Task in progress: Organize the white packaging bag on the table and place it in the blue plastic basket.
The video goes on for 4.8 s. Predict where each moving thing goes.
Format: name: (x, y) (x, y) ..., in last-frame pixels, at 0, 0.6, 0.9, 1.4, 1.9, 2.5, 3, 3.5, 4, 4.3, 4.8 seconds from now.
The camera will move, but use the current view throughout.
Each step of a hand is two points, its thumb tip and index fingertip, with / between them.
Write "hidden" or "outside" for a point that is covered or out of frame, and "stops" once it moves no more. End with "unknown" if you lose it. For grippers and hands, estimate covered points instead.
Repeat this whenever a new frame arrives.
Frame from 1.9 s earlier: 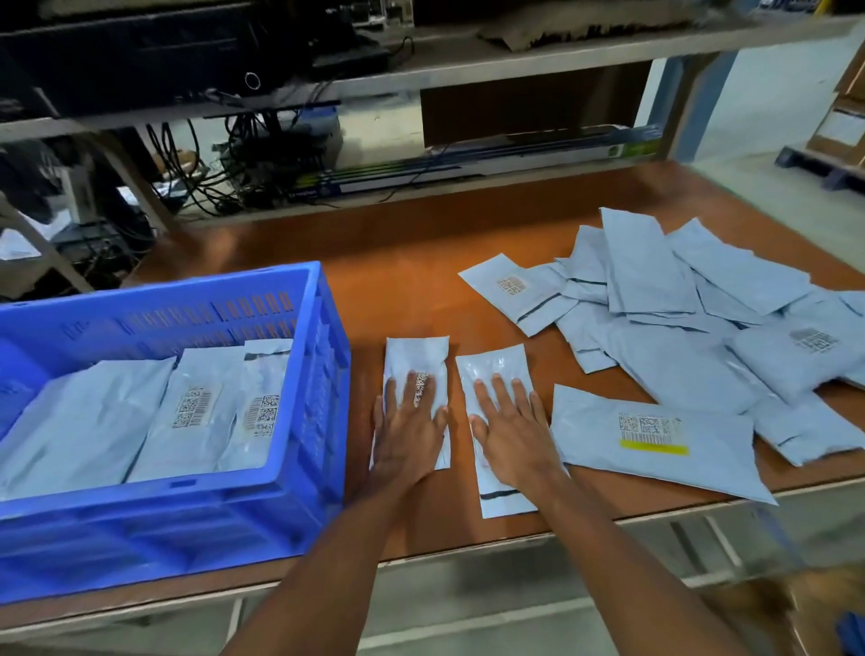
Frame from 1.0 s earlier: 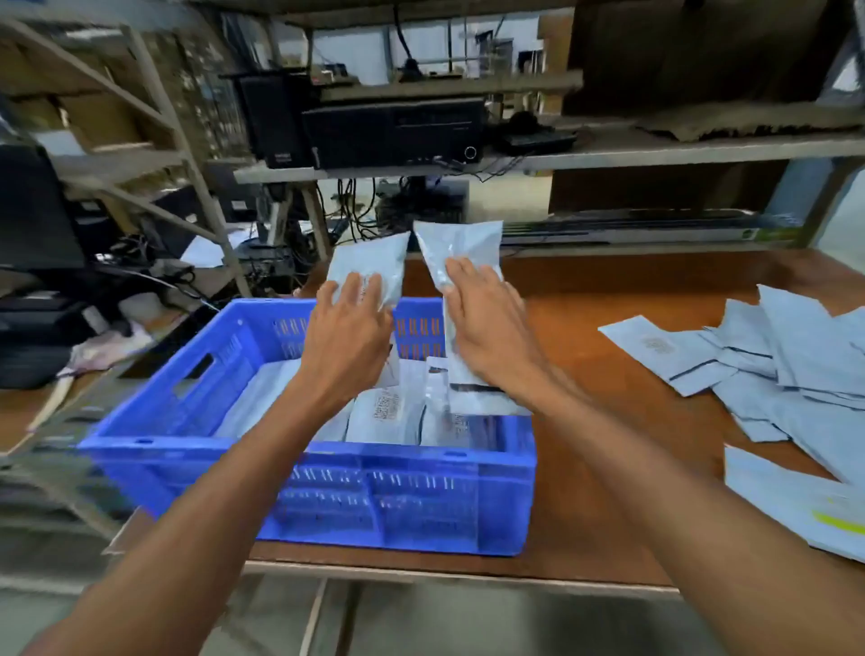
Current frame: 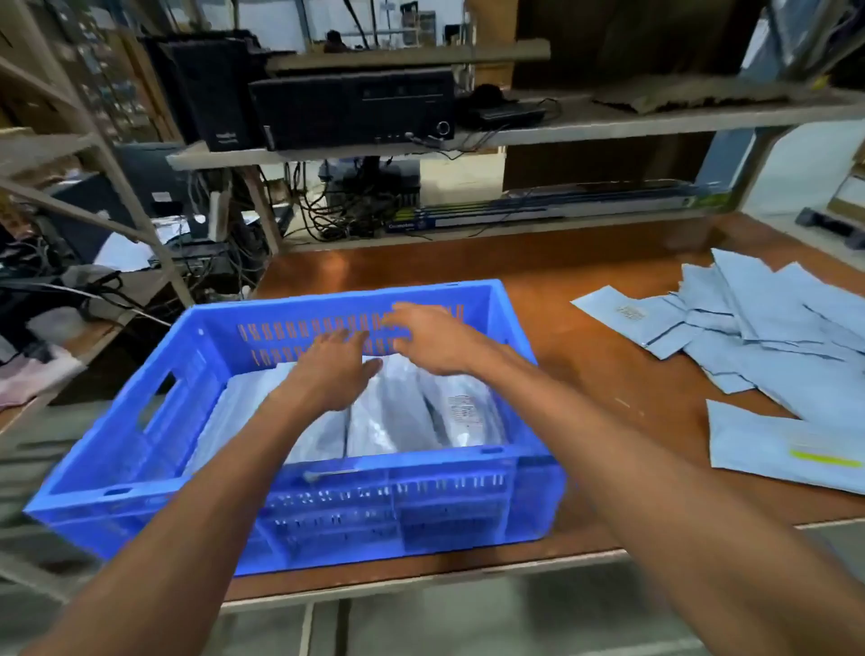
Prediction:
white packaging bag with QR code and black strip: (635, 319) (635, 319) (633, 313) (608, 370) (607, 412) (600, 374) (309, 286) (246, 407) (242, 413) (234, 406) (234, 406)
white packaging bag with yellow mark: (791, 449) (784, 457) (755, 436) (710, 453) (703, 441) (702, 411) (439, 291) (373, 399) (374, 402) (394, 404) (394, 404)
left hand: (376, 360)/(362, 337) (701, 381)/(680, 356) (683, 352)/(667, 325) (637, 401)/(625, 409) (664, 435)/(630, 399) (644, 394)/(627, 368) (338, 311)/(324, 279) (261, 422)/(249, 384) (284, 397)/(267, 358) (486, 312)/(473, 278) (745, 377)/(715, 345)
right hand: (404, 341)/(390, 324) (801, 468)/(754, 420) (752, 423)/(727, 394) (714, 420)/(708, 398) (692, 439)/(686, 402) (690, 406)/(679, 371) (422, 298)/(408, 256) (337, 409)/(350, 372) (346, 387)/(362, 358) (536, 281)/(529, 255) (796, 400)/(778, 376)

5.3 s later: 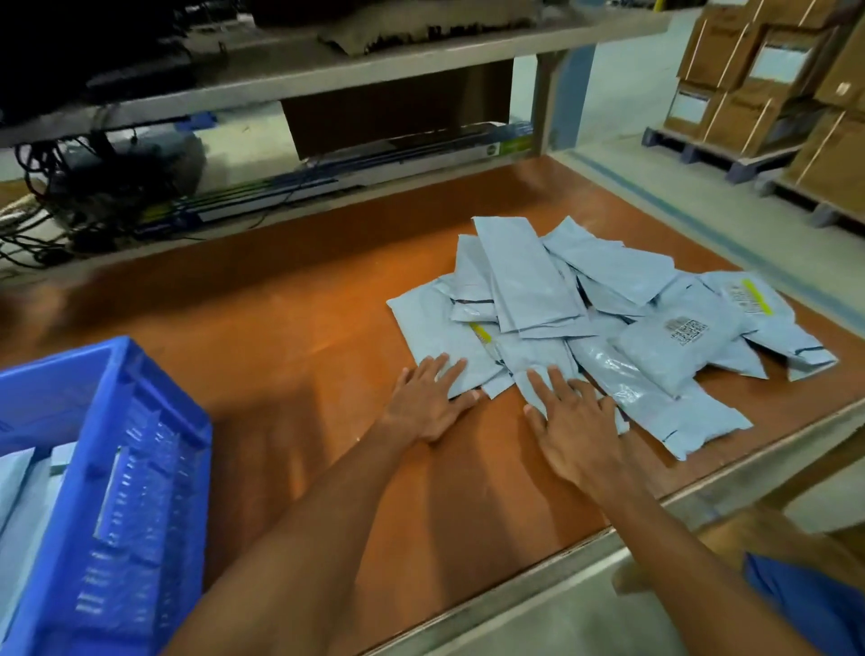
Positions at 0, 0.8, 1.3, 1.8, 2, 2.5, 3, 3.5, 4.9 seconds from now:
plain white packaging bag: (439, 338) (353, 459) (181, 389) outside outside outside stops
plain white packaging bag: (554, 376) (445, 470) (317, 400) outside (23, 542) (29, 560) stops
white packaging bag with yellow mark: (487, 345) (487, 345) (487, 345) (487, 345) (487, 345) (487, 345) (487, 345) (481, 343) (349, 442)
white packaging bag with QR code: (680, 335) (680, 335) (680, 335) (680, 335) (680, 335) (680, 335) (680, 335) (703, 320) (421, 423)
left hand: (477, 389)/(463, 354) (374, 478)/(365, 435) (194, 415)/(185, 349) outside outside outside (461, 389)/(441, 359) (530, 376)/(509, 339) (382, 456)/(368, 421)
right hand: (529, 404)/(534, 371) (417, 479)/(421, 427) (310, 406)/(309, 349) outside (10, 546)/(48, 481) outside (521, 374)/(521, 356) (686, 306)/(718, 286) (402, 446)/(406, 394)

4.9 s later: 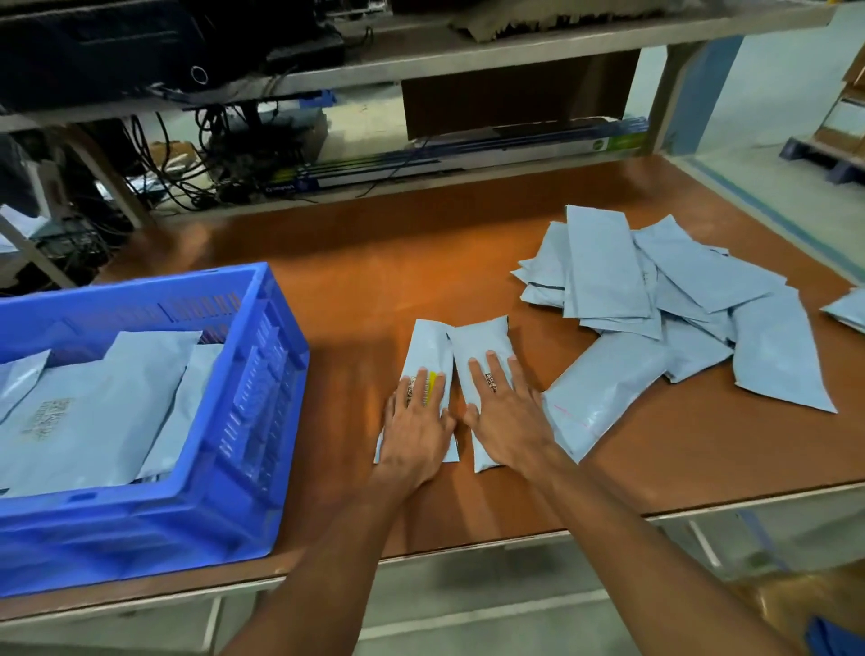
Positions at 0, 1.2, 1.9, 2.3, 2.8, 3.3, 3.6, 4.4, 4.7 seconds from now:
white packaging bag with yellow mark: (419, 390) (47, 405) (34, 414) stops
white packaging bag with QR code: (487, 385) (154, 395) (180, 395) stops
glossy white packaging bag with black strip: (601, 390) (601, 390) (601, 390) (586, 399) (544, 415) (393, 443) (375, 446) (379, 454) (328, 345)
plain white packaging bag: (781, 345) (781, 345) (781, 345) (787, 341) (759, 370) (533, 430) (514, 444) (499, 456) (433, 348)
left hand: (448, 404)/(439, 375) (36, 441)/(95, 419) (329, 336)/(334, 297) (633, 414)/(633, 363) (585, 423)/(582, 379) (419, 450)/(409, 408) (412, 447)/(396, 396) (414, 436)/(416, 408) (351, 311)/(354, 274)
right hand: (467, 400)/(478, 355) (147, 426)/(179, 375) (406, 303)/(409, 286) (732, 390)/(739, 372) (692, 412)/(716, 400) (463, 497)/(491, 471) (477, 420)/(504, 381) (468, 438)/(483, 393) (411, 341)/(413, 282)

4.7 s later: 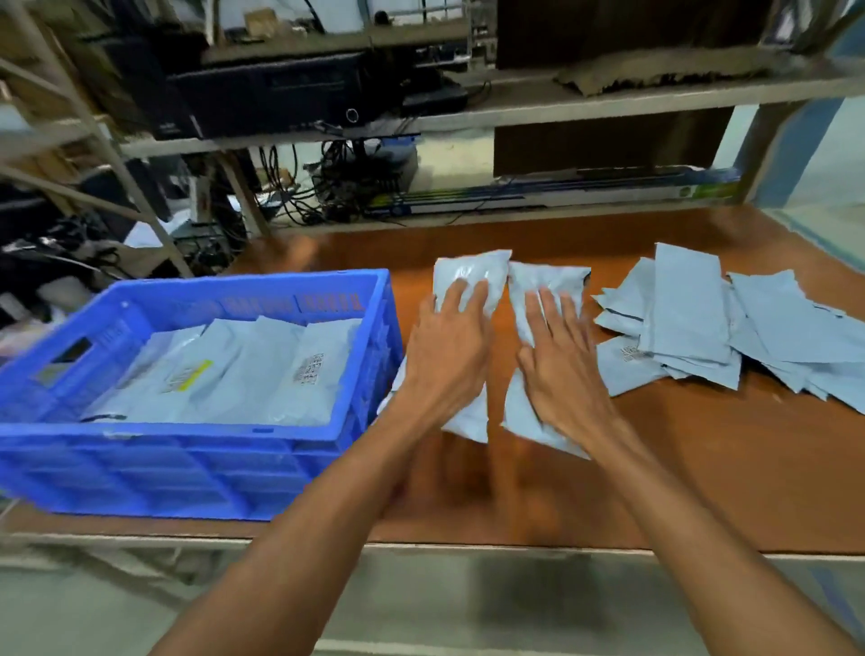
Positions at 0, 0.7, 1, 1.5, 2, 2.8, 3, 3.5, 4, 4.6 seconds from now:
glossy white packaging bag with black strip: (453, 341) (110, 354) (141, 380) (131, 374) stops
plain white packaging bag: (547, 354) (148, 346) (184, 379) (194, 378) stops
white packaging bag with QR code: (624, 365) (624, 365) (624, 365) (624, 365) (630, 366) (509, 398) (492, 407) (489, 416) (449, 314) (259, 358)
long plain white packaging bag: (689, 302) (689, 302) (689, 302) (689, 302) (689, 302) (658, 385) (636, 417) (602, 444) (543, 351) (320, 364)
left hand: (479, 314)/(479, 284) (135, 331)/(144, 318) (143, 383)/(184, 369) (265, 287)/(269, 261) (619, 384)/(615, 352) (524, 446)/(516, 415) (519, 430)/(499, 395) (525, 424)/(518, 392) (477, 317)/(474, 285) (264, 348)/(280, 340)
right hand: (527, 346)/(531, 296) (148, 329)/(180, 301) (173, 384)/(205, 348) (306, 262)/(322, 245) (698, 391)/(700, 378) (630, 441)/(634, 444) (608, 443)/(610, 433) (569, 434)/(586, 401) (520, 343)/(525, 314) (288, 367)/(311, 333)

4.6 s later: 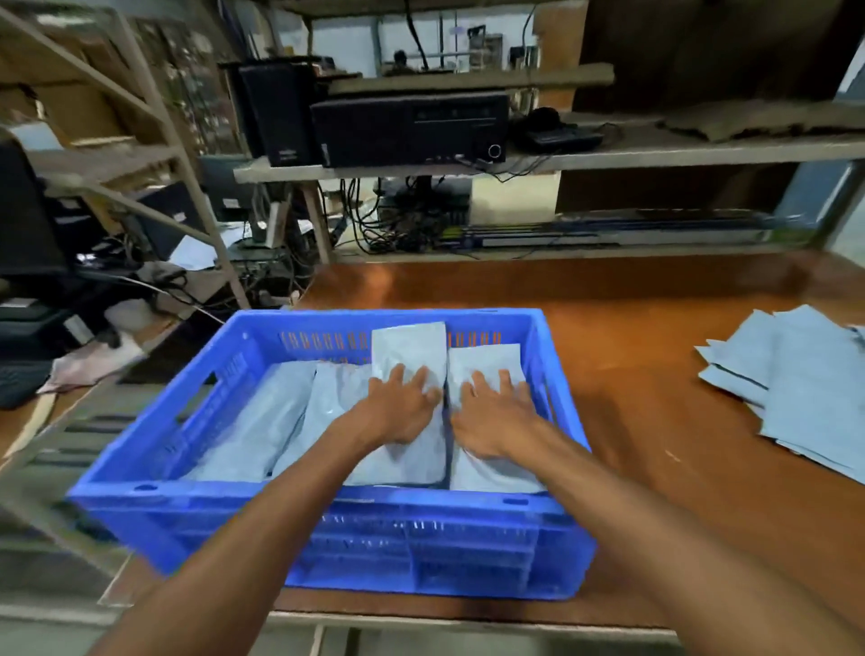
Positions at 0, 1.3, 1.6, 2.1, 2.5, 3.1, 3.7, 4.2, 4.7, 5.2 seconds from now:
white packaging bag with black strip: (746, 348) (746, 348) (759, 352) (698, 460) (673, 475) (664, 379) (240, 390) (260, 415) stops
plain white packaging bag: (814, 385) (821, 383) (839, 414) (795, 495) (765, 496) (725, 403) (348, 371) (348, 421) (323, 406) (323, 406)
white packaging bag with QR code: (864, 408) (864, 408) (864, 430) (863, 475) (843, 468) (843, 468) (843, 468) (843, 468) (843, 468) (830, 485)
left hand: (424, 392)/(426, 382) (777, 400)/(766, 375) (771, 386)/(756, 370) (724, 502)/(697, 461) (724, 480)/(698, 436) (700, 364)/(676, 335) (261, 369)/(263, 348) (280, 405)/(297, 390) (545, 330)/(535, 294) outside
right hand: (456, 414)/(465, 375) (820, 436)/(812, 417) (841, 476)/(829, 465) (835, 551)/(813, 538) (741, 482)/(748, 442) (736, 389)/(724, 354) (329, 358)/(326, 323) (302, 420)/(325, 381) (617, 316)/(607, 303) outside

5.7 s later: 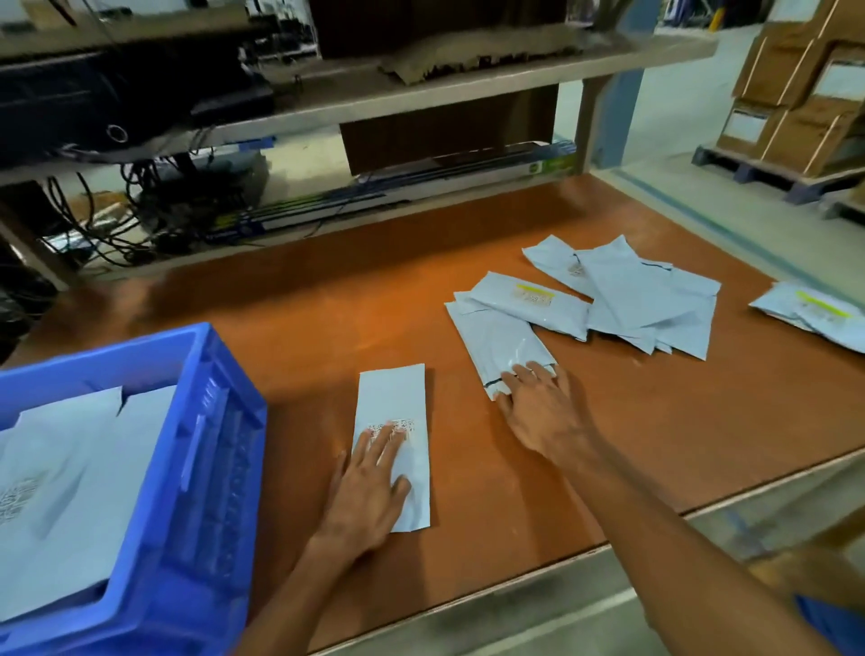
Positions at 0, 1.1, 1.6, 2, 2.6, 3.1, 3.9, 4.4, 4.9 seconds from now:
white packaging bag with QR code: (392, 444) (384, 451) (144, 355) (18, 468) (50, 517) (31, 492) stops
white packaging bag with black strip: (507, 348) (474, 402) (253, 291) (94, 441) (128, 491) (114, 482) stops
white packaging bag with QR code and black strip: hidden (458, 439) (471, 414) (471, 414) (471, 414) (474, 408) (399, 449) (402, 449) (365, 414)
white packaging bag with yellow mark: (530, 303) (530, 303) (530, 303) (530, 303) (530, 303) (530, 303) (494, 414) (480, 430) (445, 395)
left hand: (404, 472)/(400, 426) (399, 454)/(395, 438) (121, 326)/(126, 289) outside (63, 449)/(65, 396) (493, 465)/(478, 422) (420, 473)/(415, 435) (428, 440)/(415, 410) (371, 415)/(373, 387)
right hand: (500, 392)/(504, 375) (457, 412)/(449, 373) (226, 310)/(227, 268) (35, 481)/(70, 446) (62, 455)/(98, 418) (511, 372)/(511, 369) (487, 437)/(515, 450) (453, 440)/(462, 389) (420, 401)/(417, 358)

